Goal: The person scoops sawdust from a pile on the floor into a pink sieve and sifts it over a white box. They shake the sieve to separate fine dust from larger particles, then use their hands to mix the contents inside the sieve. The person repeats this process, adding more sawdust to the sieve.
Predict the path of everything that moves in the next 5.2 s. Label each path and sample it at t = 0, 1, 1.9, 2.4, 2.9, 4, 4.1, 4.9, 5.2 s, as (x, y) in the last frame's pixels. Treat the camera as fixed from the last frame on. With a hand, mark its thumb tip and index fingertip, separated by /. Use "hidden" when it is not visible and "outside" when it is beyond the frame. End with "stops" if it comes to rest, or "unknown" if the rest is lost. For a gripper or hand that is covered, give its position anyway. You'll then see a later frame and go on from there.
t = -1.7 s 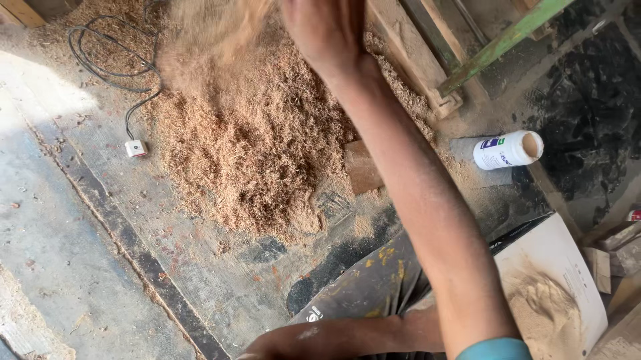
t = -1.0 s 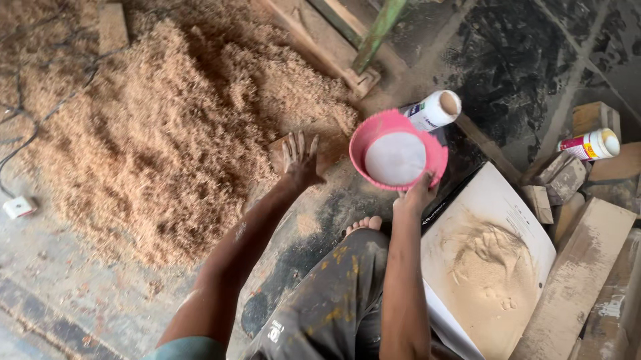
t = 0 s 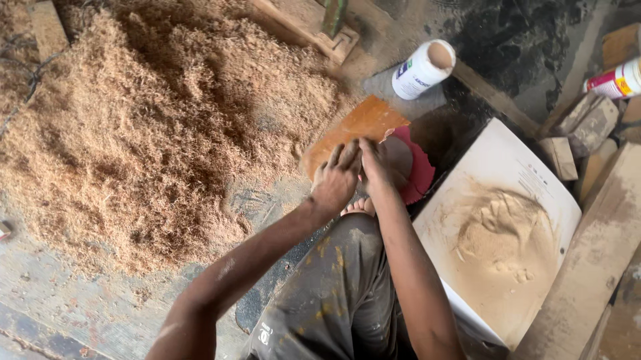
pink plastic sieve: (403, 165) (403, 165) (403, 165) (403, 165) (358, 175) (341, 142) (342, 142) (331, 127) (327, 135)
flat orange-brown sheet: (353, 137) (366, 133) (320, 139) (332, 163) (375, 197) (405, 173) (407, 171) (389, 144) (414, 132)
left hand: (349, 174)/(358, 154) (307, 90)/(289, 83) (314, 98)/(313, 95) (301, 114)/(297, 109) (348, 183)/(338, 177) (319, 176)/(322, 163) (320, 178)/(320, 163) (305, 154)/(307, 149) (295, 160)/(293, 152)
right hand: (363, 137)/(365, 139) (374, 113)/(381, 105) (337, 117)/(335, 110) (366, 157)/(362, 148) (410, 198)/(408, 191) (434, 172)/(429, 162) (434, 168)/(432, 157) (406, 143)/(418, 122) (422, 136)/(452, 112)

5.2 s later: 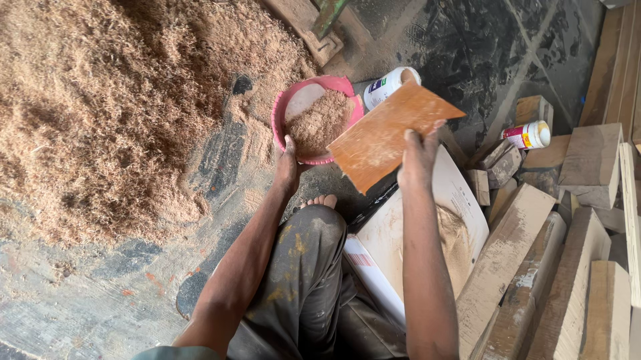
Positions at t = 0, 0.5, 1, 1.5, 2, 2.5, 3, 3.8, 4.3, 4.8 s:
pink plastic sieve: (317, 120) (313, 115) (315, 118) (324, 128) (339, 142) (421, 194) (425, 231) (424, 239) (412, 236) (416, 236)
flat orange-brown sheet: (393, 133) (183, 92) stops
left hand: (287, 137)/(282, 129) (285, 135)/(285, 132) (278, 132)/(284, 130) (279, 131)/(278, 127) (313, 119)/(308, 116) (432, 141)/(410, 135) (438, 168)/(428, 162) (411, 157)/(405, 141) (410, 151)/(404, 138) (404, 153)/(399, 142)
right hand: (407, 134)/(433, 118) (375, 105)/(363, 97) (381, 106)/(387, 86) (373, 123)/(377, 104) (384, 158)/(385, 151) (463, 241)/(473, 230) (480, 281)/(488, 274) (488, 284)/(497, 273) (472, 280)/(479, 273) (473, 279)/(477, 275)

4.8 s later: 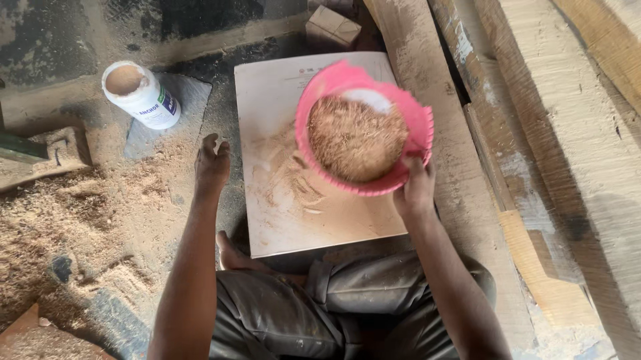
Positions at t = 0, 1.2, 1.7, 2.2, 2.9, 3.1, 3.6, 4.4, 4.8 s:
pink plastic sieve: (364, 128) (376, 117) (371, 118) (372, 117) (354, 118) (363, 122) (349, 121) (341, 123) (349, 114)
left hand: (224, 141)/(214, 133) (229, 143)/(216, 133) (229, 147)/(216, 137) (237, 142)/(224, 132) (243, 146)/(235, 139) (242, 145)/(231, 138) (243, 144)/(231, 134) (243, 145)/(231, 137) (242, 140)/(233, 139)
right hand: (402, 162)/(408, 141) (414, 154)/(410, 137) (410, 153)/(411, 139) (407, 155)/(404, 142) (393, 153)/(396, 139) (398, 157)/(400, 140) (388, 156)/(390, 141) (378, 157)/(383, 138) (386, 152)/(385, 136)

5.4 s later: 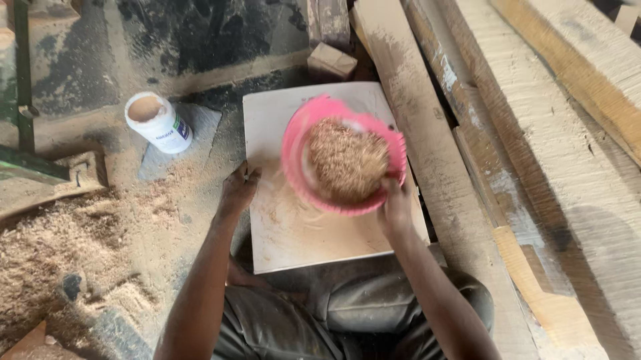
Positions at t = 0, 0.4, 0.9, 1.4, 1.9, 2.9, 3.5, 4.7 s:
pink plastic sieve: (344, 155) (354, 143) (351, 142) (334, 159) (331, 164) (333, 161) (336, 168) (328, 181)
left hand: (259, 168)/(250, 162) (257, 170)/(249, 165) (239, 151)/(239, 134) (366, 198)/(370, 137) (352, 184)/(365, 168) (352, 184)/(365, 177) (287, 156)/(259, 131) (269, 187)/(275, 174)
right hand: (379, 181)/(382, 164) (393, 174)/(395, 159) (393, 167)/(395, 149) (382, 172)/(382, 158) (380, 175)/(374, 163) (381, 175)/(376, 162) (392, 169)/(388, 162) (382, 179)/(381, 187)

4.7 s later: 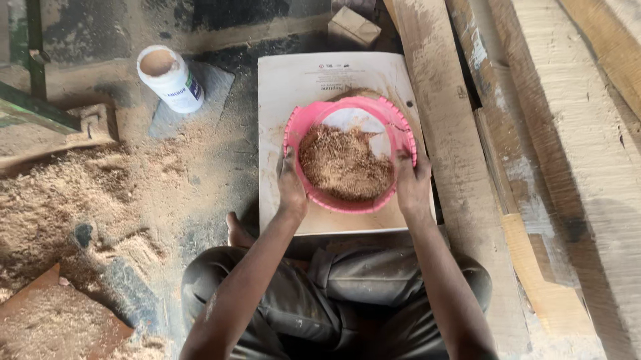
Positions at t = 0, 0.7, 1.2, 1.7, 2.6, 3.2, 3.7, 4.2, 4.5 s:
pink plastic sieve: (349, 154) (363, 143) (363, 146) (366, 143) (343, 134) (360, 120) (359, 127) (352, 133) (350, 136)
left hand: (289, 155)/(294, 143) (264, 135)/(267, 119) (236, 131)/(240, 117) (235, 132)/(240, 120) (242, 132)/(248, 121) (263, 138)/(265, 128) stops
right hand: (404, 156)/(400, 165) (416, 151)/(412, 133) (415, 154)/(406, 140) (415, 151)/(411, 141) (394, 136)/(389, 127) (409, 137)/(402, 128) (406, 139)/(408, 129) (405, 135)/(399, 126) (408, 137)/(399, 136)

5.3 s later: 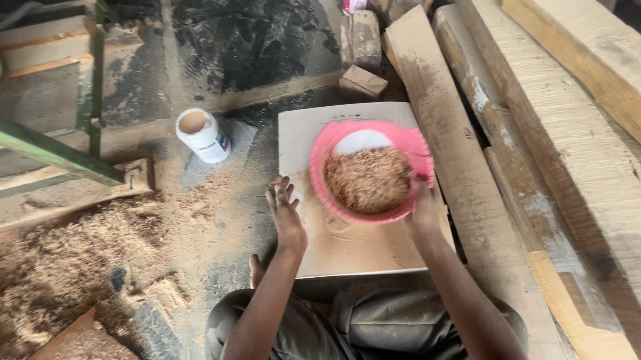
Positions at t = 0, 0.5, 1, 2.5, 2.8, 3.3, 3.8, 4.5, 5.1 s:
pink plastic sieve: (371, 170) (371, 173) (373, 172) (372, 177) (374, 168) (381, 162) (377, 166) (358, 175) (352, 179)
left hand: (278, 187)/(280, 178) (280, 187)/(282, 178) (279, 187)/(281, 178) (277, 188)/(279, 180) (276, 189)/(277, 180) (275, 188)/(275, 179) (275, 188)/(277, 179) (380, 211)/(356, 165) (380, 201)/(390, 184)
right hand: (417, 181)/(415, 172) (417, 177)/(415, 171) (416, 181)/(414, 170) (416, 184)/(417, 173) (421, 180)/(414, 167) (422, 175)/(413, 165) (421, 181)/(419, 171) (409, 182)/(406, 178) (401, 184)/(392, 177)

